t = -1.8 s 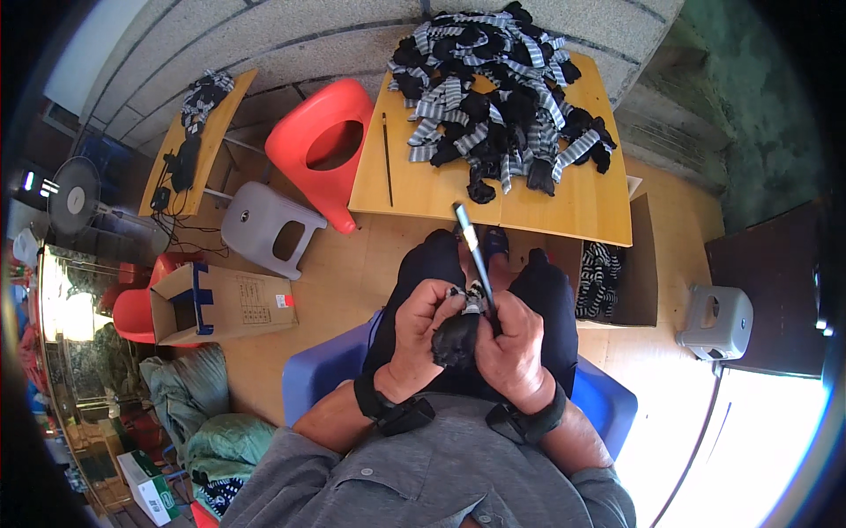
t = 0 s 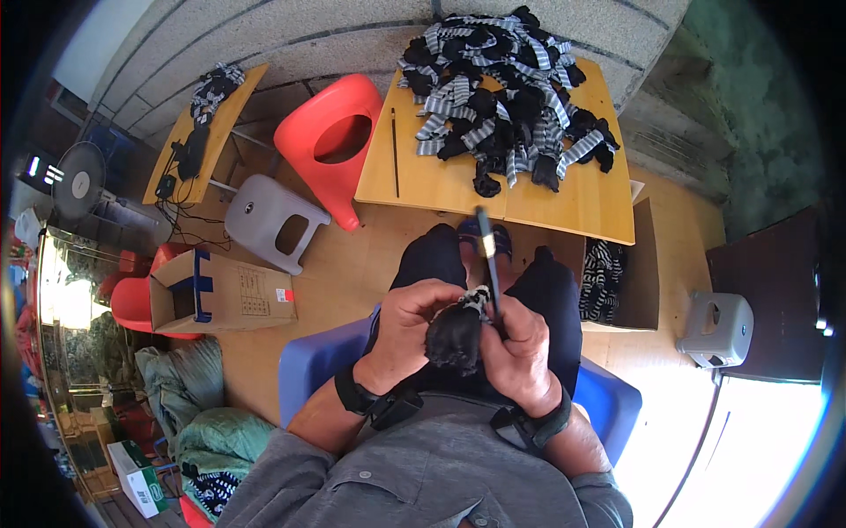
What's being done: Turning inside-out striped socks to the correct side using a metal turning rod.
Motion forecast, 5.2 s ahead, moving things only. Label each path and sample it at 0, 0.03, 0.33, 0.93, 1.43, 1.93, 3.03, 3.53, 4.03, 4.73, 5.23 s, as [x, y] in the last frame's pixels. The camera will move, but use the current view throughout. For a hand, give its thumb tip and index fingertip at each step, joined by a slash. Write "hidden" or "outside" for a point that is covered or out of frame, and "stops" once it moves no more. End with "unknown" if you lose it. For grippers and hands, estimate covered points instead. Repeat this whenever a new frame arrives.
black and white striped sock: [457, 330] [460, 330] [480, 329] [471, 325] [468, 325] [468, 334] [474, 321] [469, 323] [478, 313] [490, 308] [493, 278]
black turning rod with gold band: [492, 267] [501, 261] [518, 248] [452, 283] [481, 251] [463, 271] [484, 244] [453, 269] [478, 253] [499, 235] [478, 226]
left hand: [465, 315]/[468, 299] [466, 315]/[468, 300] [470, 319]/[475, 305] [463, 320]/[467, 308] [462, 305]/[466, 299] [462, 305]/[460, 312] [461, 312]/[468, 300] [456, 324]/[471, 286] [465, 312]/[478, 277] [476, 312]/[487, 283] [476, 301]/[485, 279]
right hand: [483, 323]/[485, 317] [484, 323]/[487, 317] [489, 316]/[489, 312] [486, 333]/[481, 326] [483, 330]/[480, 313] [485, 338]/[471, 302] [484, 325]/[482, 318] [476, 340]/[478, 318] [487, 322]/[493, 313] [500, 304]/[495, 287] [498, 284]/[500, 261]

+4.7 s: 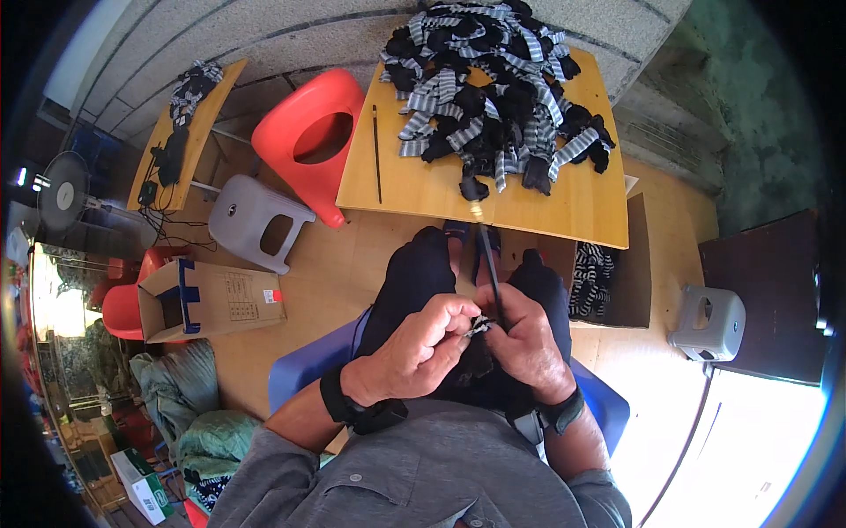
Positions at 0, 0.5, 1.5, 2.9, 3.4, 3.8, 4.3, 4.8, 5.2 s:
black and white striped sock: [477, 333] [481, 297] [477, 307] [471, 302] [473, 308] [466, 308] [467, 302] [465, 315] [462, 330]
black turning rod with gold band: [486, 253] [465, 242] [511, 238] [486, 239] [504, 233] [481, 248] [482, 247] [487, 246] [505, 251]
left hand: [462, 337]/[474, 310] [463, 322]/[472, 299] [468, 326]/[465, 315] [460, 330]/[454, 326] [463, 335]/[455, 335] [464, 346]/[451, 342] [463, 315]/[458, 307] [456, 312]/[459, 303] [457, 313]/[464, 312]
right hand: [488, 326]/[482, 309] [486, 303]/[488, 280] [478, 313]/[480, 303] [478, 310]/[486, 297] [484, 318]/[479, 301] [474, 314]/[480, 309] [475, 311]/[482, 311] [473, 316]/[476, 316] [471, 344]/[477, 327]

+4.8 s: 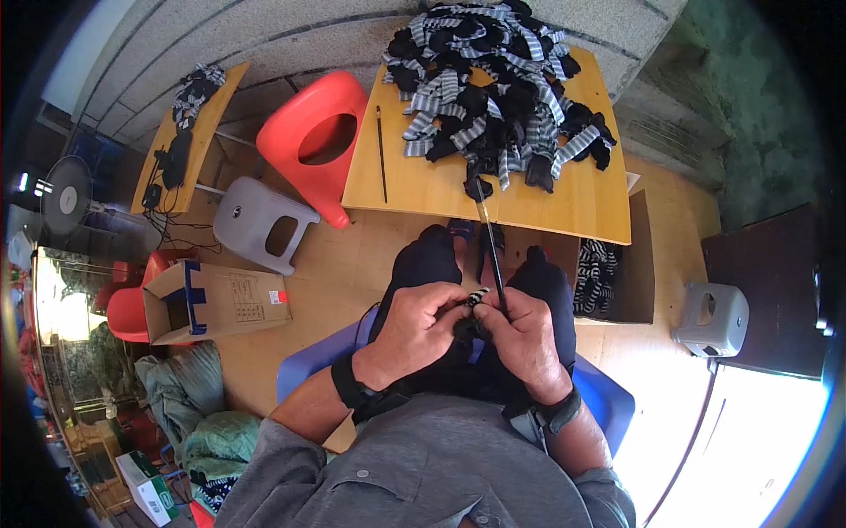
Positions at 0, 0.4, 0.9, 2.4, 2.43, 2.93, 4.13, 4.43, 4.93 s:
black turning rod with gold band: [490, 243] [509, 246] [514, 254] [491, 247] [486, 247] [474, 239] [490, 248] [490, 246] [445, 275]
left hand: [462, 308]/[464, 298] [462, 309]/[470, 307] [459, 312]/[470, 306] [468, 313]/[480, 311] [468, 312]/[479, 308] [465, 303]/[468, 294] [453, 291]/[451, 288] [457, 307]/[457, 303] [457, 302]/[459, 287]
right hand: [478, 311]/[481, 312] [477, 339]/[483, 321] [484, 326]/[483, 321] [477, 308]/[478, 291] [478, 304]/[478, 289] [486, 296]/[490, 283] [479, 315]/[478, 304] [480, 313]/[483, 309] [496, 314]/[492, 304]

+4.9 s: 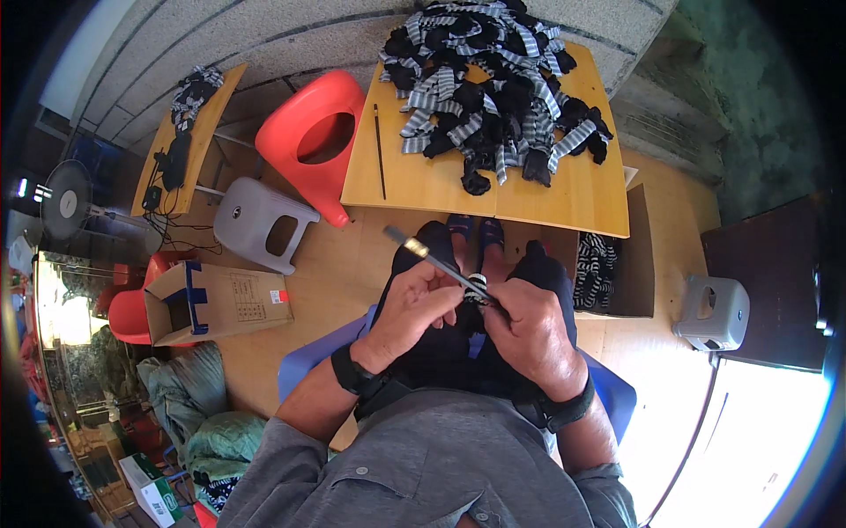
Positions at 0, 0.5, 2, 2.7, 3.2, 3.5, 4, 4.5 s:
black turning rod with gold band: [444, 268] [498, 234] [479, 254] [510, 243] [488, 259] [492, 251] [440, 289] [501, 245]
left hand: [456, 295]/[458, 280] [457, 297]/[453, 295] [462, 312]/[457, 309] [462, 315]/[460, 310] [451, 312]/[456, 300] [457, 311]/[462, 297] [467, 308]/[470, 301] [467, 301]/[471, 298]
right hand: [495, 306]/[491, 296] [488, 307]/[485, 306] [473, 316]/[478, 305] [487, 306]/[477, 313] [478, 314]/[480, 320] [479, 310]/[480, 316] [470, 325]/[475, 322] [481, 311]/[492, 300]

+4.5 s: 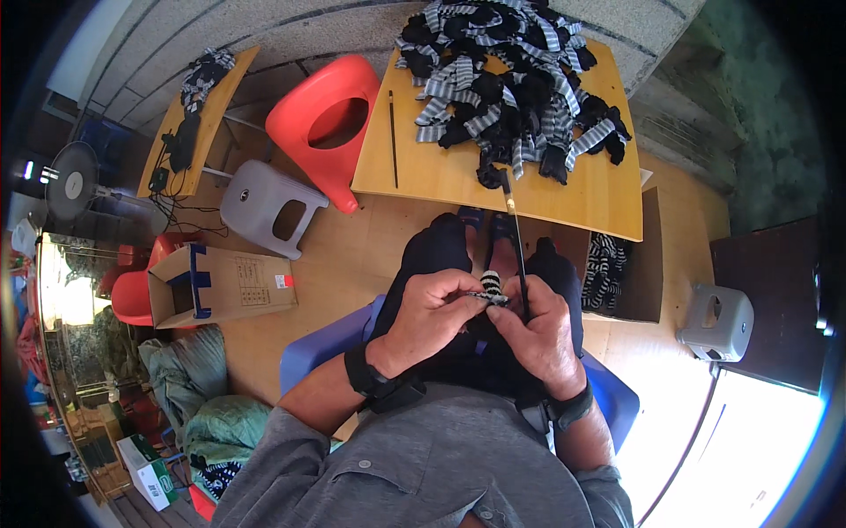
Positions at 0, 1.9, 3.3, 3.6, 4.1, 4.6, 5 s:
black and white striped sock: [490, 293] [477, 283] [493, 279] [483, 284] [487, 265] [483, 291] [481, 301]
black turning rod with gold band: [517, 243] [494, 244] [521, 224] [507, 228] [497, 212] [500, 225] [501, 226]
left hand: [479, 298]/[483, 295] [475, 291]/[482, 277] [488, 293]/[487, 283] [480, 290]/[480, 287] [478, 281]/[478, 278] [473, 291]/[467, 290] [470, 303]/[465, 306]
right hand: [493, 310]/[505, 299] [492, 304]/[497, 299] [498, 297]/[498, 291] [493, 298]/[496, 288] [494, 278]/[498, 268] [490, 296]/[492, 286] [486, 308]/[485, 296]

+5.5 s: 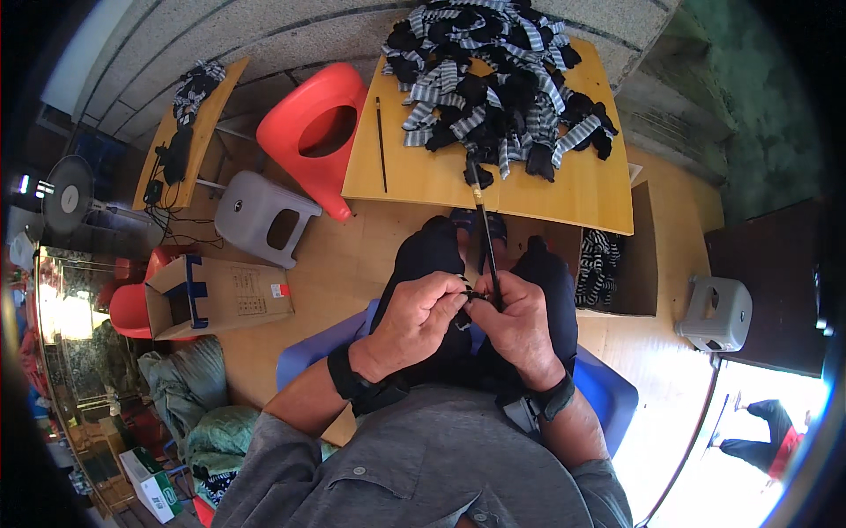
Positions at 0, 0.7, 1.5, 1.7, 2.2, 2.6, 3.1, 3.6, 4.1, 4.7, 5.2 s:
black and white striped sock: [468, 298] [449, 270] [418, 252] [416, 253] [444, 280] [443, 284] [458, 294] [437, 301] [420, 293] [421, 298] [424, 285]
black turning rod with gold band: [485, 232] [495, 232] [461, 305] [462, 306] [475, 324] [470, 335] [473, 336] [450, 331] [457, 335] [452, 333] [455, 326]
left hand: [464, 298]/[460, 296] [438, 266]/[437, 268] [409, 259]/[408, 257] [406, 263]/[408, 262] [440, 298]/[434, 295] [448, 316]/[439, 311] [405, 299]/[424, 291] [427, 246]/[444, 268] [393, 244]/[411, 261] [413, 258]/[416, 267] [437, 265]/[424, 257]
right hand: [470, 303]/[475, 300] [517, 294]/[507, 288] [499, 349]/[501, 347] [498, 351]/[498, 348] [499, 352]/[489, 322] [486, 357]/[482, 300] [479, 350]/[470, 330] [462, 347]/[466, 342] [470, 352]/[466, 345] [464, 352]/[467, 347] [462, 343]/[470, 348]

